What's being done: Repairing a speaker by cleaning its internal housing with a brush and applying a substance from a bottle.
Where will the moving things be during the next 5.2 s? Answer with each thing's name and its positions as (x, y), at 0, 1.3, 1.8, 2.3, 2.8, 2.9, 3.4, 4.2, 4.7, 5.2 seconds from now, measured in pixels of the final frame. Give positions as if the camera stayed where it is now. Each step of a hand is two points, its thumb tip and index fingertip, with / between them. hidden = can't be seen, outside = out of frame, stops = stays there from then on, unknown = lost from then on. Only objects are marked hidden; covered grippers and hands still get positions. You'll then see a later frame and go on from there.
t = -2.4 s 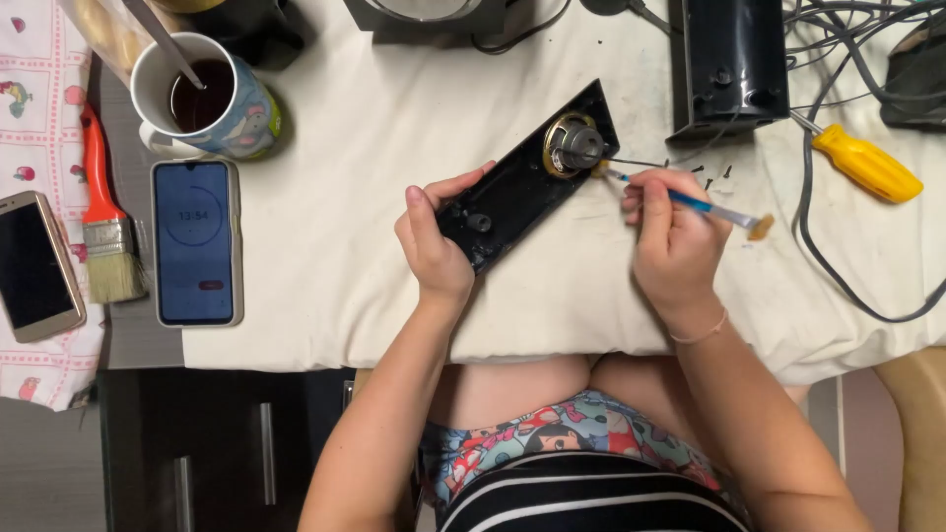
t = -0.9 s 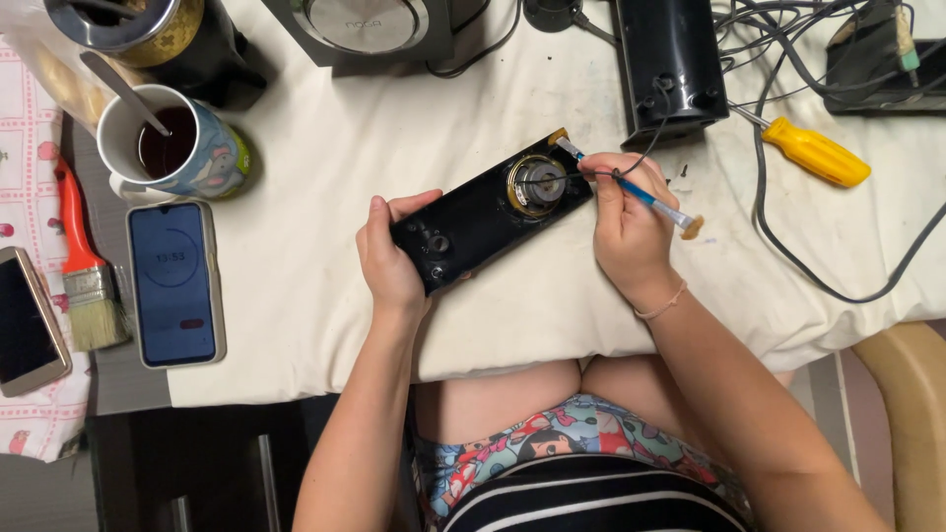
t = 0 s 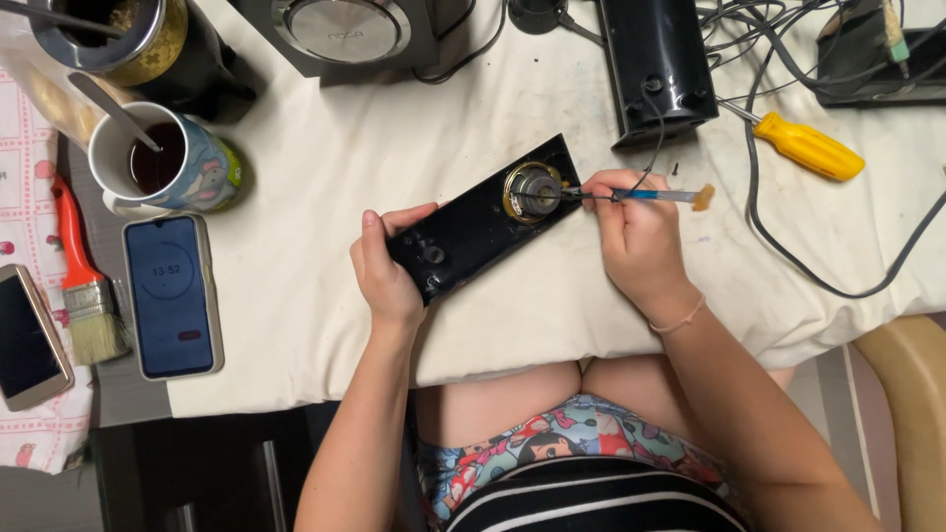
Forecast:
blue double-ended brush: (631, 194) (648, 219) (614, 238) (661, 270) (601, 231) (612, 229) (602, 242) (534, 281) (528, 270) (508, 302)
left hand: (367, 210)/(434, 203) (388, 231)/(428, 202) (392, 230)/(435, 209) (396, 231)/(438, 208) (400, 233)/(442, 212) (397, 234)/(442, 213) (394, 233)/(438, 210) (398, 217)/(440, 206) (368, 215)/(432, 201) (382, 217)/(439, 208)
right hand: (600, 182)/(588, 196) (631, 213)/(624, 204) (602, 244)/(580, 217) (630, 283)/(624, 248) (572, 209)/(550, 219) (588, 201)/(568, 214) (568, 215)/(550, 227) (498, 259)/(477, 258) (491, 250)/(470, 254) (468, 287)/(450, 282)

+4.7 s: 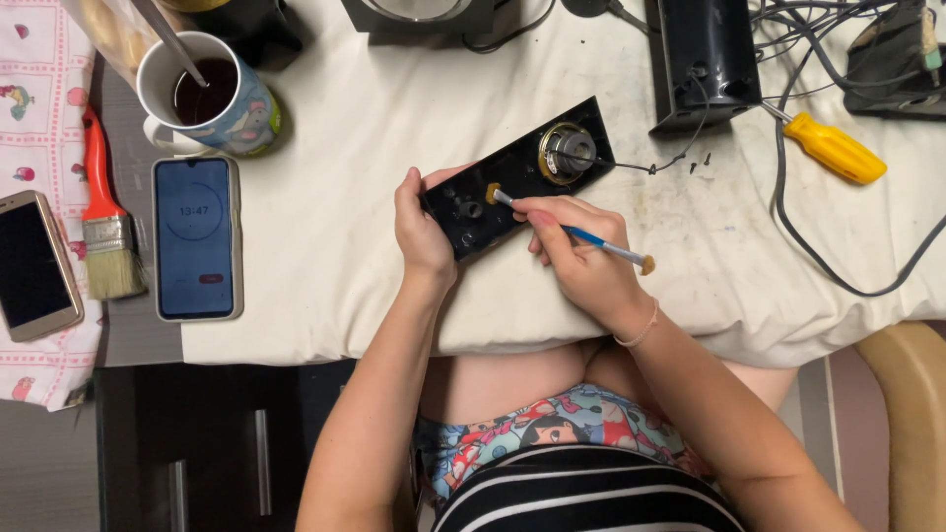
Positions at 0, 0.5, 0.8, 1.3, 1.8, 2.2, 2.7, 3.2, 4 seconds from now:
blue double-ended brush: (571, 231) (549, 259) (510, 271) (591, 200) (589, 202) (564, 224) (558, 234) (557, 247) (582, 229)
left hand: (413, 165)/(475, 161) (427, 169)/(481, 168) (440, 166)/(495, 161) (433, 163)/(493, 170) (422, 168)/(478, 173) (423, 170)/(477, 174) stops
right hand: (536, 208)/(513, 211) (511, 241)/(492, 236) (471, 250)/(457, 244) (567, 173)/(539, 173) (564, 173)/(538, 181) (532, 201)/(510, 211) (522, 210)/(502, 221) (519, 227)/(499, 242) (546, 205)/(526, 230)

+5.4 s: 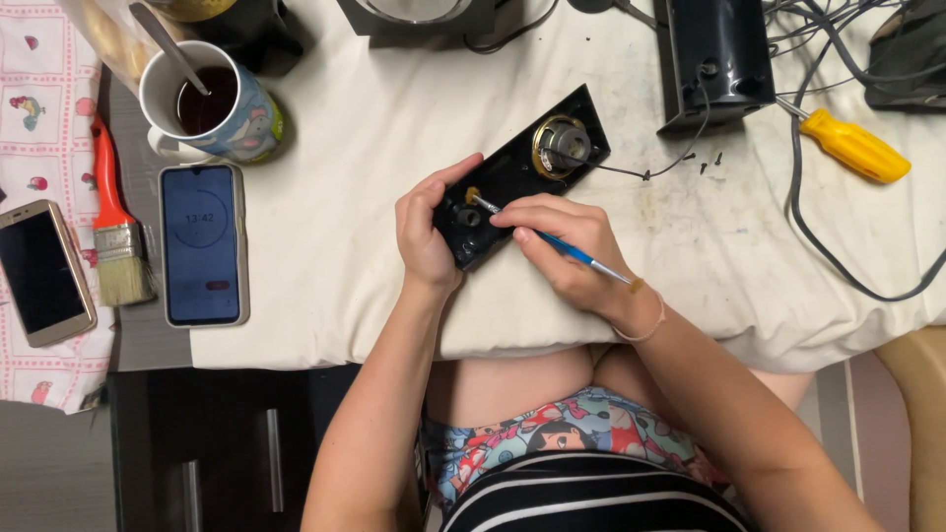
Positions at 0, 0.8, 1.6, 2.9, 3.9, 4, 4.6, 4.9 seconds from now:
black speaker front panel with driver: (519, 179) (514, 175) (518, 179) (472, 176) (511, 142) stops
blue double-ended brush: (553, 241) (567, 210) (567, 227) (641, 229) (678, 259) (671, 254) (644, 249) (642, 260)
left hand: (438, 187)/(471, 154) (438, 186)/(469, 154) (443, 190)/(473, 156) (360, 231)/(438, 119) (465, 151)/(575, 148) (459, 150)/(572, 148) (468, 160)/(578, 154) (469, 163)/(580, 155)
right hand: (519, 224)/(494, 221) (534, 184)/(510, 178) (525, 210)/(506, 217) (619, 221)/(589, 250) (630, 233)/(608, 232) (626, 227)/(605, 224) (601, 229)/(577, 241) (601, 233)/(581, 242)

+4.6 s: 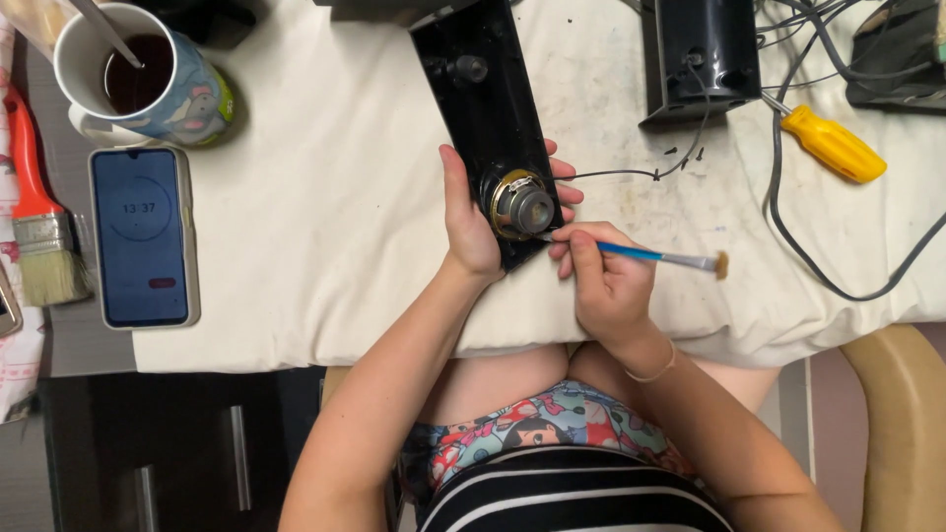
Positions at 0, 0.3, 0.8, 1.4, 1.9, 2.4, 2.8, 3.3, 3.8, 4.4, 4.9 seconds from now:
blue double-ended brush: (622, 250) (620, 261) (633, 272) (619, 282) (619, 278) (605, 288) (602, 285) (607, 292) (639, 291) (630, 282) (623, 282)
right hand: (578, 228)/(553, 239) (578, 232)/(558, 240) (593, 246)/(570, 256) (576, 259)/(553, 261) (576, 255)/(554, 269) (558, 267)/(535, 260) (557, 264)/(534, 266) (561, 270)/(540, 270) (594, 272)/(565, 267) (588, 257)/(563, 267) (579, 250)/(558, 253)

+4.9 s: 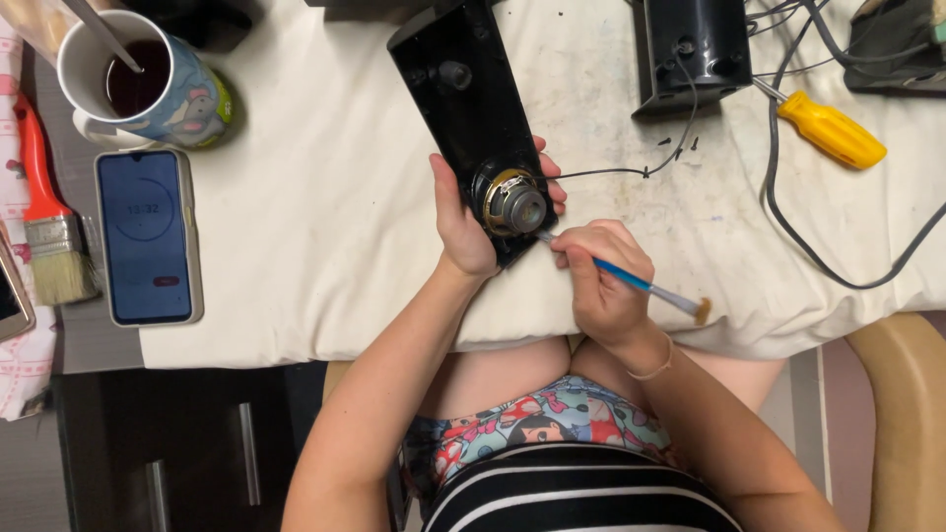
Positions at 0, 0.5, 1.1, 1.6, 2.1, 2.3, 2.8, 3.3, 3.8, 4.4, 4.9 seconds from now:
black speaker front panel with driver: (475, 133) (470, 125) (481, 126) (500, 131) (478, 123) (483, 126) (472, 131) (471, 131) (471, 131) (478, 133) (471, 129)
blue double-ended brush: (615, 272) (638, 272) (609, 283) (639, 256) (620, 277) (614, 267) (609, 268) (620, 258) (602, 276) (562, 292) (555, 293)
left hand: (432, 159)/(547, 144) (426, 146)/(546, 138) (431, 137)/(551, 142) (457, 152)/(560, 158) (431, 143)/(552, 141) (438, 147)/(553, 145) (427, 156)/(546, 138) (425, 161)/(544, 138) stops
right hand: (571, 241)/(551, 245) (604, 242)/(574, 233) (572, 253)/(553, 235) (598, 226)/(576, 233) (567, 241)/(556, 244) (570, 234)/(552, 235) (567, 232)/(548, 236) (576, 238)/(552, 251) (556, 255)/(536, 261) (524, 260)/(506, 234) (522, 258)/(499, 240)

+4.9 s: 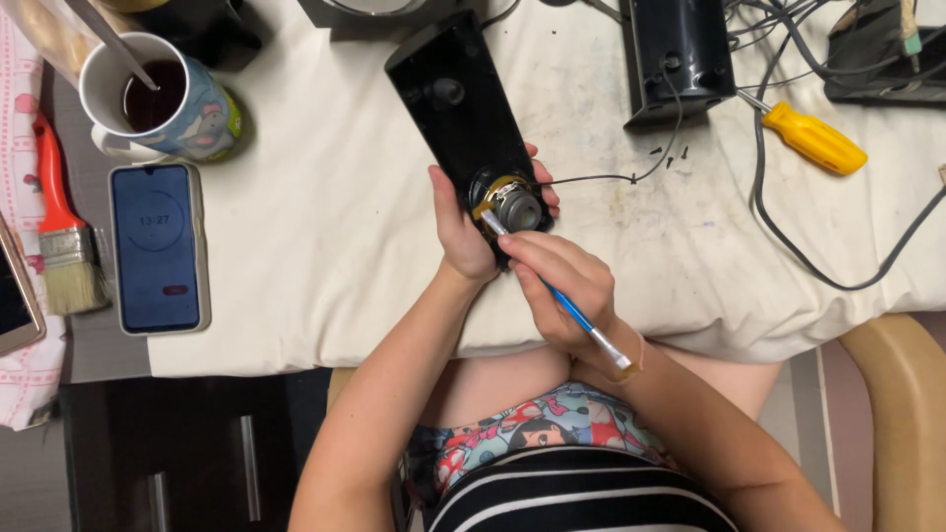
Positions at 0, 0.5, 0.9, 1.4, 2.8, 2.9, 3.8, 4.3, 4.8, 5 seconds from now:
black speaker front panel with driver: (471, 140) (489, 143) (490, 143) (499, 143) (589, 197) (575, 215) (582, 226) (570, 219) (546, 205) (510, 193)
blue double-ended brush: (554, 294) (602, 250) (588, 214) (605, 143) (671, 207) (661, 197) (821, 83) (716, 197) (841, 153) (728, 162)
left hand: (431, 174)/(536, 152) (446, 179)/(550, 157) (458, 181)/(554, 158) (457, 177)/(552, 161) (614, 250)/(530, 156) (603, 244)/(523, 118) (517, 278)/(620, 142) (496, 274)/(610, 144) (439, 239)/(583, 116) (378, 127)/(479, 80)
right hand: (522, 261)/(500, 244) (550, 226)/(524, 224) (532, 192)/(508, 195) (549, 105)/(526, 96) (634, 171)/(637, 137) (625, 182)/(621, 139) (665, 156)/(650, 161) (608, 235)/(597, 231) (708, 132)/(659, 141) (618, 136)/(610, 119)

